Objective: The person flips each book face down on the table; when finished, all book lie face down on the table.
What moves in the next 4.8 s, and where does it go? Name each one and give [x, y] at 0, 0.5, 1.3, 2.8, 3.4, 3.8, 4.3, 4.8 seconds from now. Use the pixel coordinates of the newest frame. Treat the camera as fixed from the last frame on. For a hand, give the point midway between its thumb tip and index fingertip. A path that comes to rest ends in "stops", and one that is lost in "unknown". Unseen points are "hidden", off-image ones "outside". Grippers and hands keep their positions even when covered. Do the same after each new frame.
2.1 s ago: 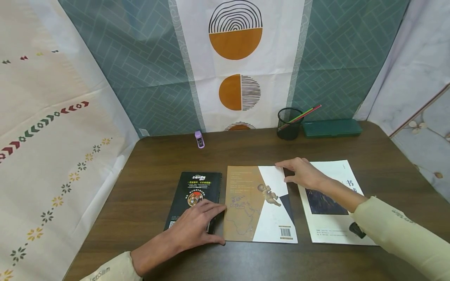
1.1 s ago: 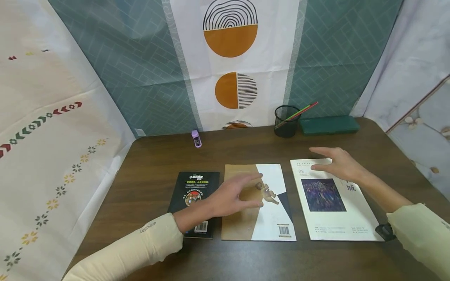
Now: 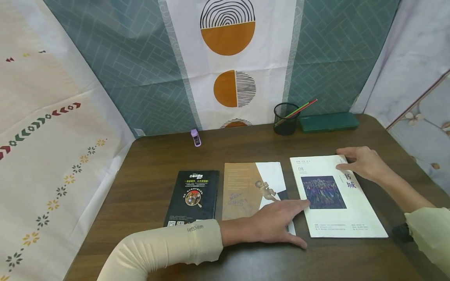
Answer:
white and pale green magazine: [334, 194] [334, 194] [335, 195] [337, 173] [336, 154] [324, 143] [308, 140] [308, 153]
left hand: [308, 225] [312, 223] [311, 225] [299, 165] [295, 152] [277, 144] [256, 151] [258, 178]
right hand: [337, 159] [336, 160] [338, 161] [339, 166] [345, 158] [349, 146] [353, 138] [351, 133]

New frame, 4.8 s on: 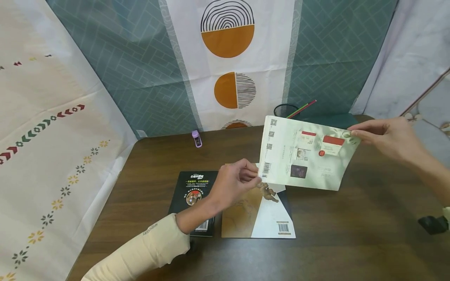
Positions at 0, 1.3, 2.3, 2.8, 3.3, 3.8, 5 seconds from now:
white and pale green magazine: [307, 153] [309, 179] [310, 182] stops
left hand: [257, 178] [292, 221] [309, 228] [306, 231] [305, 226] [287, 198] [275, 189]
right hand: [349, 134] [316, 136] [307, 139] [304, 141] [305, 139] [314, 153] [335, 171]

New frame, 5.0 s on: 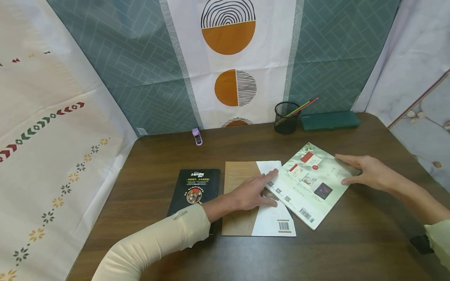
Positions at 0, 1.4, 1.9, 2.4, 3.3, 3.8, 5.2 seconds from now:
white and pale green magazine: [311, 183] [313, 187] [317, 188] [319, 189] [327, 193] [331, 193] [332, 191]
left hand: [276, 187] [280, 193] [284, 198] [286, 203] [298, 216] [304, 221] [282, 199]
right hand: [336, 170] [343, 172] [346, 171] [346, 168] [346, 166] [344, 164] [326, 161]

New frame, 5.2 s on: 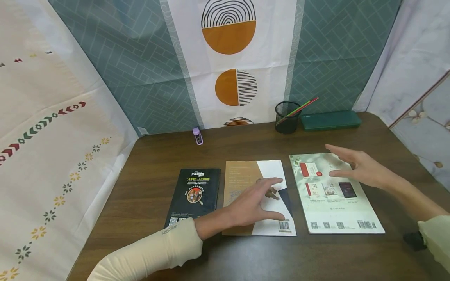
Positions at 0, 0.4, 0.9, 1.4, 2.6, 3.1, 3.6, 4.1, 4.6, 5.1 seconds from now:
small black book: [193, 199] [193, 199] [193, 199] [193, 199] [204, 199] [204, 199] [204, 200] [204, 199] hidden hidden
left hand: [282, 199] [239, 186] [209, 191] [205, 199] [218, 199] unknown
right hand: [327, 161] [313, 173] [307, 187] [309, 195] [304, 195] [303, 194] [303, 195] [304, 195] [306, 194] [308, 195]

